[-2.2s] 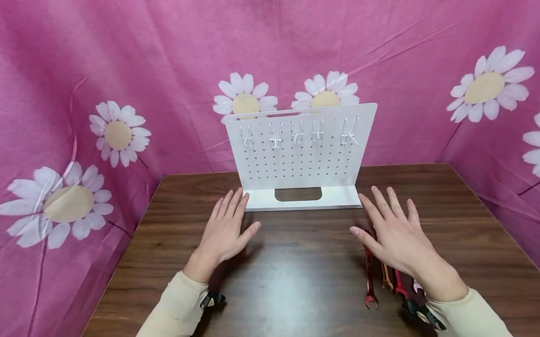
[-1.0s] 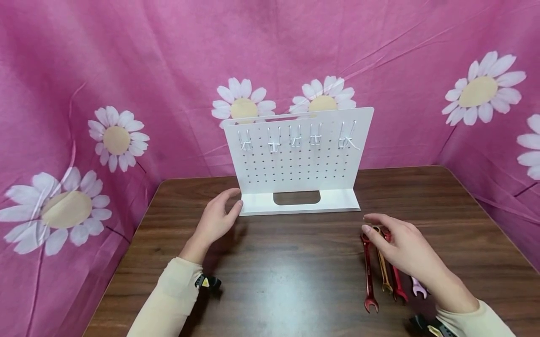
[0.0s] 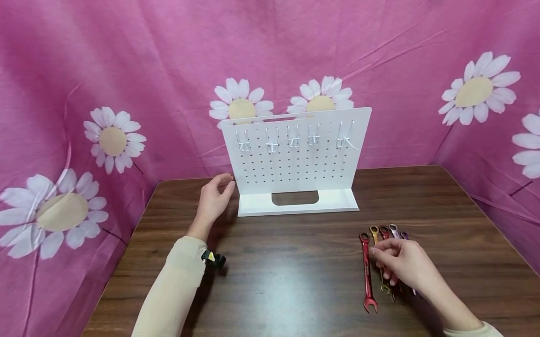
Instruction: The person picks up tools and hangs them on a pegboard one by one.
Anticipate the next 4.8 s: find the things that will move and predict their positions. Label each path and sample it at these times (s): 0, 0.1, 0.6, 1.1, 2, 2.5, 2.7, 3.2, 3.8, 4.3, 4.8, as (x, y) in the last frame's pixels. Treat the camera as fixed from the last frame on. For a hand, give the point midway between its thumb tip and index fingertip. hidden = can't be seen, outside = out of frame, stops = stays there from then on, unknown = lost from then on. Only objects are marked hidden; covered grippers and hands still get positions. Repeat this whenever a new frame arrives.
dark red combination wrench: (367, 271) (367, 271) (367, 271) (367, 272) (370, 272) (369, 269) (368, 269) (364, 262) (357, 254) (348, 245) (332, 238)
left hand: (236, 179) (235, 178) (236, 172) (243, 170) (245, 171) (241, 170) stops
right hand: (379, 255) (378, 258) (378, 268) (374, 271) (377, 272) (372, 267) (371, 267) (368, 260) (360, 251) (350, 242) (336, 236)

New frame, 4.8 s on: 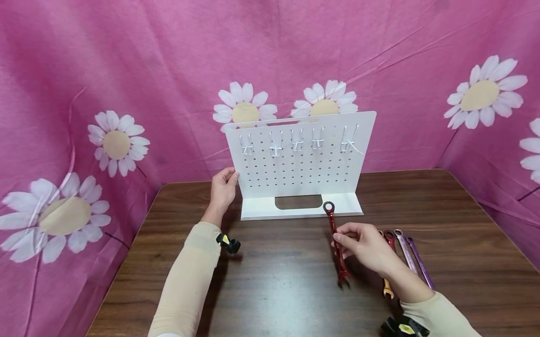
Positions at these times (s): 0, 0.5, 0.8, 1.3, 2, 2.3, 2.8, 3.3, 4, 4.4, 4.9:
dark red combination wrench: (337, 243) (322, 235) (313, 231) (300, 222) (281, 206) (274, 201) (262, 193) (255, 187) (253, 185) (252, 181) (253, 174)
right hand: (340, 240) (326, 232) (315, 227) (304, 219) (285, 207) (276, 202) (263, 193) (257, 185) (255, 182) (254, 178) (256, 172)

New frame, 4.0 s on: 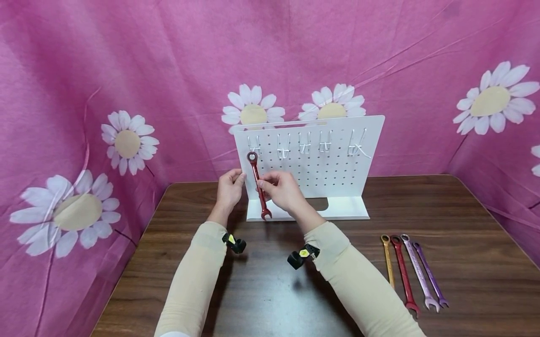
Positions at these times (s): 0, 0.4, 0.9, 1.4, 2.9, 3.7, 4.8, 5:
dark red combination wrench: (260, 186) (259, 182) (259, 176) (257, 171) stops
right hand: (262, 183) (261, 180) (263, 173) (262, 171) (278, 183) (299, 192) (338, 213) (343, 218)

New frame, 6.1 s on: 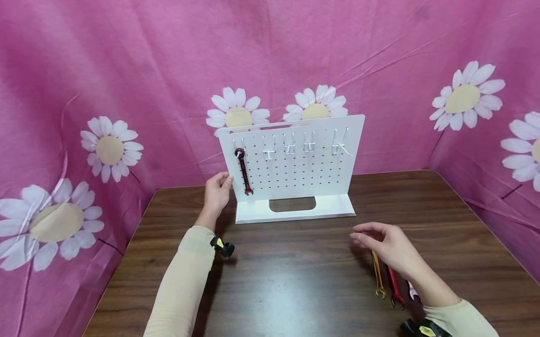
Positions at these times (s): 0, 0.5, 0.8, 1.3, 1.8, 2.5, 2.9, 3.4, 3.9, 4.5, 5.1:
gold combination wrench: (376, 264) (376, 264) (376, 264) (376, 264) (376, 264) (376, 265) (374, 262) (368, 254) (358, 246) (335, 237) (311, 224)
right hand: (361, 236) (376, 250) (380, 257) (382, 261) (382, 263) (380, 262) (378, 259) (373, 252) (365, 242) (343, 231) (322, 222)

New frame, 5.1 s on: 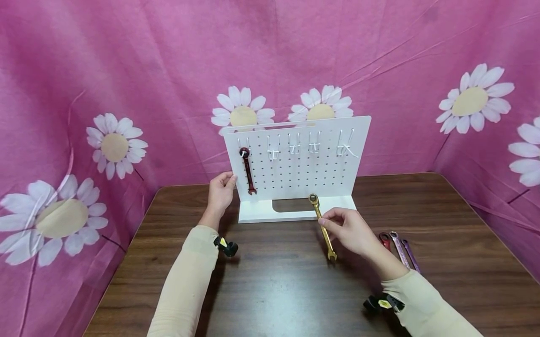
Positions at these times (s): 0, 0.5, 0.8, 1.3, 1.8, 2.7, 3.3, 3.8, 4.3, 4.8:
gold combination wrench: (323, 227) (306, 217) (301, 213) (292, 203) (284, 195) (280, 189) (280, 188) (277, 181) (276, 172) (275, 170)
right hand: (326, 224) (310, 214) (305, 210) (297, 201) (289, 193) (284, 186) (284, 184) (281, 178) (282, 172) (285, 174)

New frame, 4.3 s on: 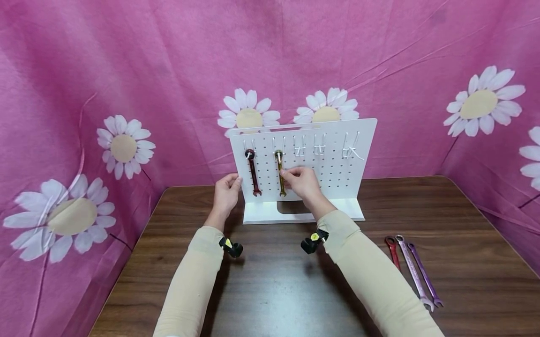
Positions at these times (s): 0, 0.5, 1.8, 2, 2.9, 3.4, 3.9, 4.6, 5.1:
right hand: (287, 174) (290, 176) (318, 190) (323, 193) (349, 210) (365, 220) (379, 233) (393, 250) (401, 263)

